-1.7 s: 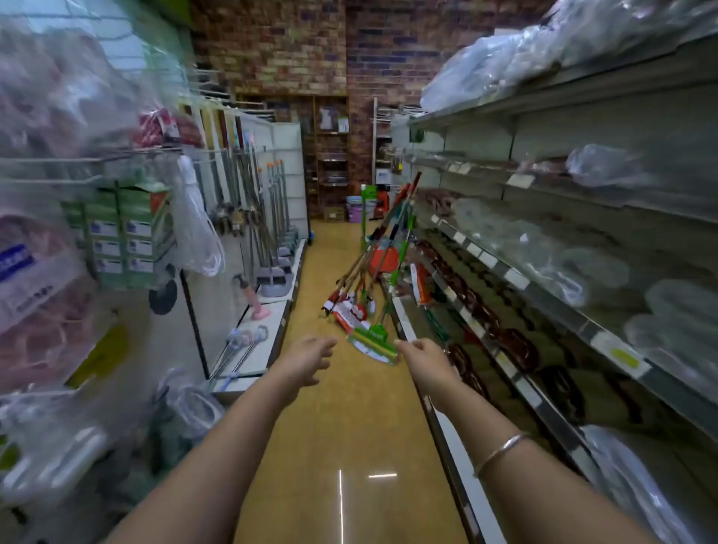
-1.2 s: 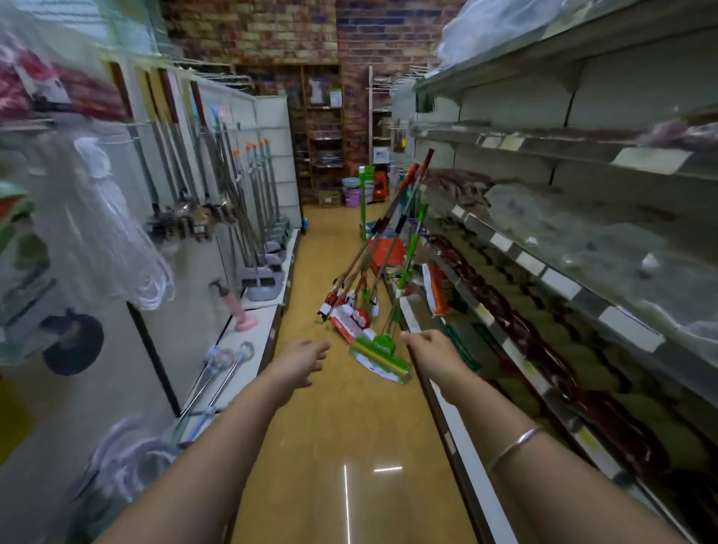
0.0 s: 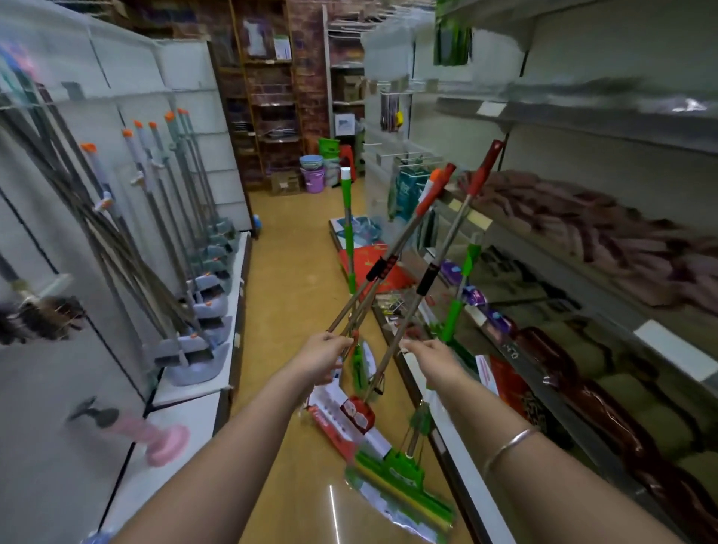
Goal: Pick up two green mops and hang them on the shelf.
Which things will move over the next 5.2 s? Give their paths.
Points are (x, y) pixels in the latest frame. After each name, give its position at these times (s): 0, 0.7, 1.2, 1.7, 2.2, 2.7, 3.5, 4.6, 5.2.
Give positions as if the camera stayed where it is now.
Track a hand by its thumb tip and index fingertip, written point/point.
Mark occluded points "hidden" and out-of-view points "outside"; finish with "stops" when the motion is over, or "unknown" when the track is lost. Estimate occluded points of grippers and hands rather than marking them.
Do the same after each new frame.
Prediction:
green sponge mop: (444, 342) (444, 342) (442, 364) (443, 371) (445, 372) (428, 382) (359, 325) (349, 293) (339, 287)
green sponge mop: (351, 269) (351, 269) (351, 269) (351, 269) (351, 269) (351, 269) (351, 269) (356, 262) (366, 275)
left hand: (351, 335)/(348, 342) (423, 272)/(418, 276) (446, 296)/(444, 297) (463, 296)/(463, 298) (464, 298)/(456, 306) (433, 313)/(424, 310) (283, 236)/(283, 233) (342, 204)/(340, 191) (354, 215)/(355, 216)
right hand: (403, 334)/(412, 344) (432, 275)/(431, 289) (446, 307)/(446, 314) (450, 310)/(452, 311) (443, 318)/(456, 317) (413, 331)/(421, 330) (315, 249)/(320, 251) (325, 219)/(331, 224) (328, 221)/(327, 220)

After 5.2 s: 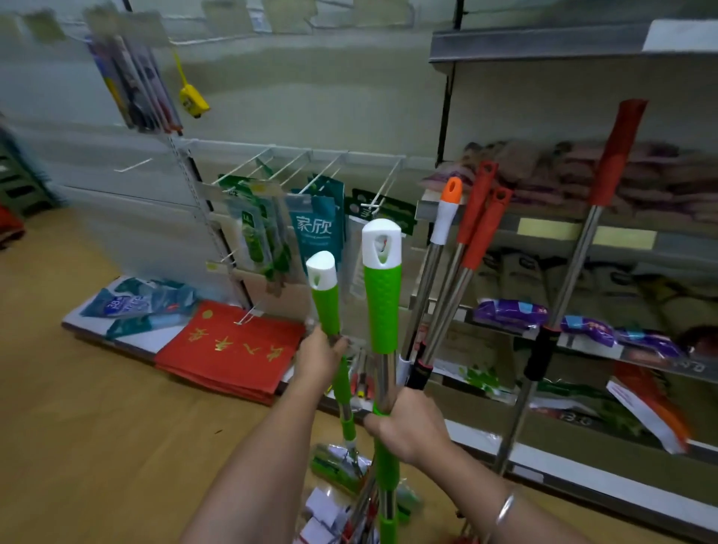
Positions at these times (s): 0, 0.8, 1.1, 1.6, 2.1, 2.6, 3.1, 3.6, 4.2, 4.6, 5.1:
green sponge mop: (387, 473) (384, 524) outside outside outside outside outside outside outside outside outside
green sponge mop: (342, 393) (261, 383) (182, 407) (49, 400) (9, 289) (26, 221) (33, 182) (43, 147) (55, 122) (33, 95) (35, 98)
left hand: (345, 339)/(333, 338) (243, 300)/(216, 306) (132, 294)/(107, 299) outside outside outside outside outside outside outside outside
right hand: (368, 417)/(390, 421) (324, 404)/(348, 412) (240, 421)/(269, 421) outside outside outside outside outside outside outside outside

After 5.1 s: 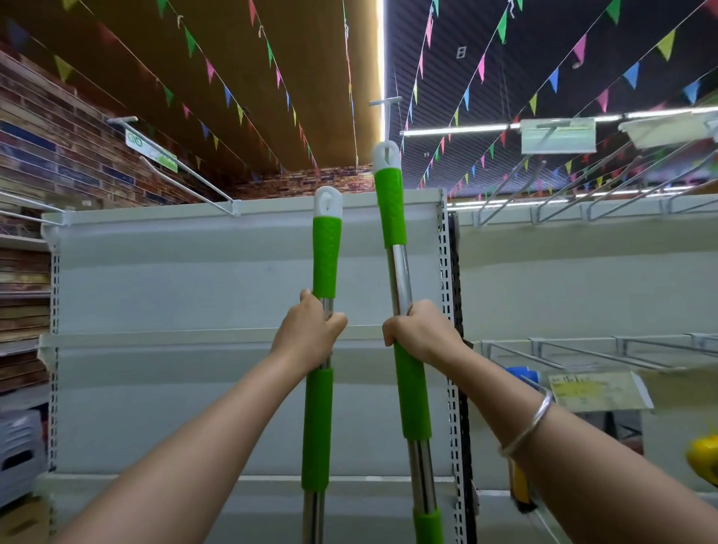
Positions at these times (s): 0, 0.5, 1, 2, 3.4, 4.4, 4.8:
green sponge mop: (415, 413) (405, 409) (400, 389) (392, 421) stops
green sponge mop: (315, 466) (319, 497) (314, 483) (297, 480) (230, 510) (393, 424) (391, 407)
left hand: (336, 313)/(324, 308) (338, 350)/(326, 344) (325, 361)/(316, 355) (299, 361)/(287, 356) (261, 324)/(246, 323) (401, 260)/(387, 260) (400, 255)/(385, 252)
right hand: (384, 335)/(397, 337) (380, 341)/(387, 338) (382, 334)/(386, 327) (275, 448)/(285, 442) (206, 452)/(226, 429) (374, 298)/(380, 326) (374, 290)/(376, 318)

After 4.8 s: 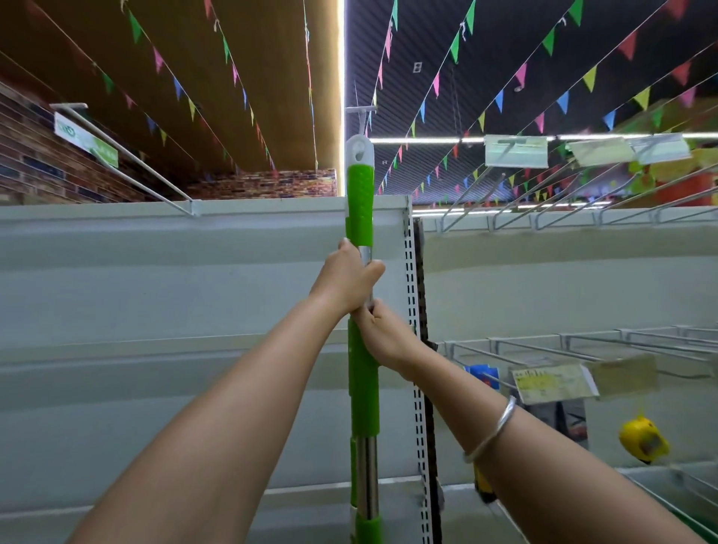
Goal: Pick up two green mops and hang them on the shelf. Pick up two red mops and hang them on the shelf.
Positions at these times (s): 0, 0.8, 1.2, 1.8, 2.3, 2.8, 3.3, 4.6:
green sponge mop: (365, 409) (372, 393) (375, 395) (368, 399) (360, 407) (407, 433) hidden hidden
left hand: (374, 258)/(358, 255) (372, 278)/(358, 278) (380, 285)/(365, 291) (373, 401)/(361, 385) outside/(354, 543) outside unknown
right hand: (349, 293)/(349, 321) (351, 305)/(355, 324) (357, 308)/(357, 327) (355, 346)/(363, 349) (393, 505)/(397, 500) outside unknown

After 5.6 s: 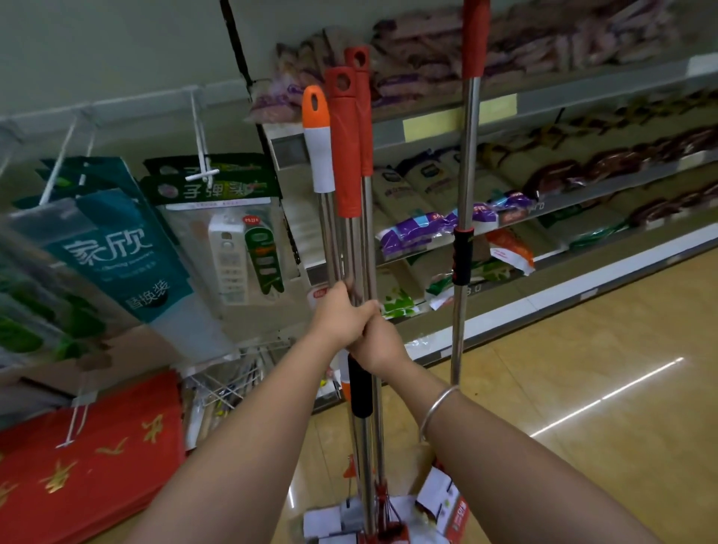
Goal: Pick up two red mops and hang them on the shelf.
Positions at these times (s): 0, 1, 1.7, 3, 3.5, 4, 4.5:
red mop with smooth black grip: (360, 387) (358, 521) outside (255, 455) (243, 461) (235, 494) outside
red mop with ribbed black-and-red grip: (374, 365) (374, 365) (374, 365) (370, 345) (373, 371) (366, 415) (359, 488)
left hand: (378, 298)/(353, 285) (379, 433)/(355, 415) unknown
right hand: (344, 330)/(355, 315) (331, 481)/(345, 423) (282, 396)/(328, 378) (355, 322)/(370, 306) (358, 346)/(369, 334) (340, 343)/(345, 366) (332, 345)/(328, 364)

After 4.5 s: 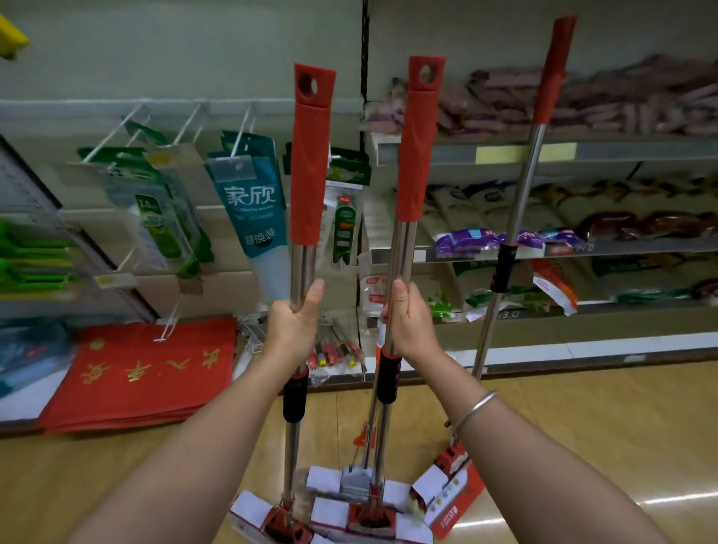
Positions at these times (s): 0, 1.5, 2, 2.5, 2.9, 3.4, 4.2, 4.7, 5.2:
red mop with smooth black grip: (295, 396) outside outside outside outside outside outside outside outside
red mop with ribbed black-and-red grip: (388, 376) outside outside outside outside outside outside outside outside
right hand: (394, 276)/(386, 293) outside outside outside outside outside outside outside outside

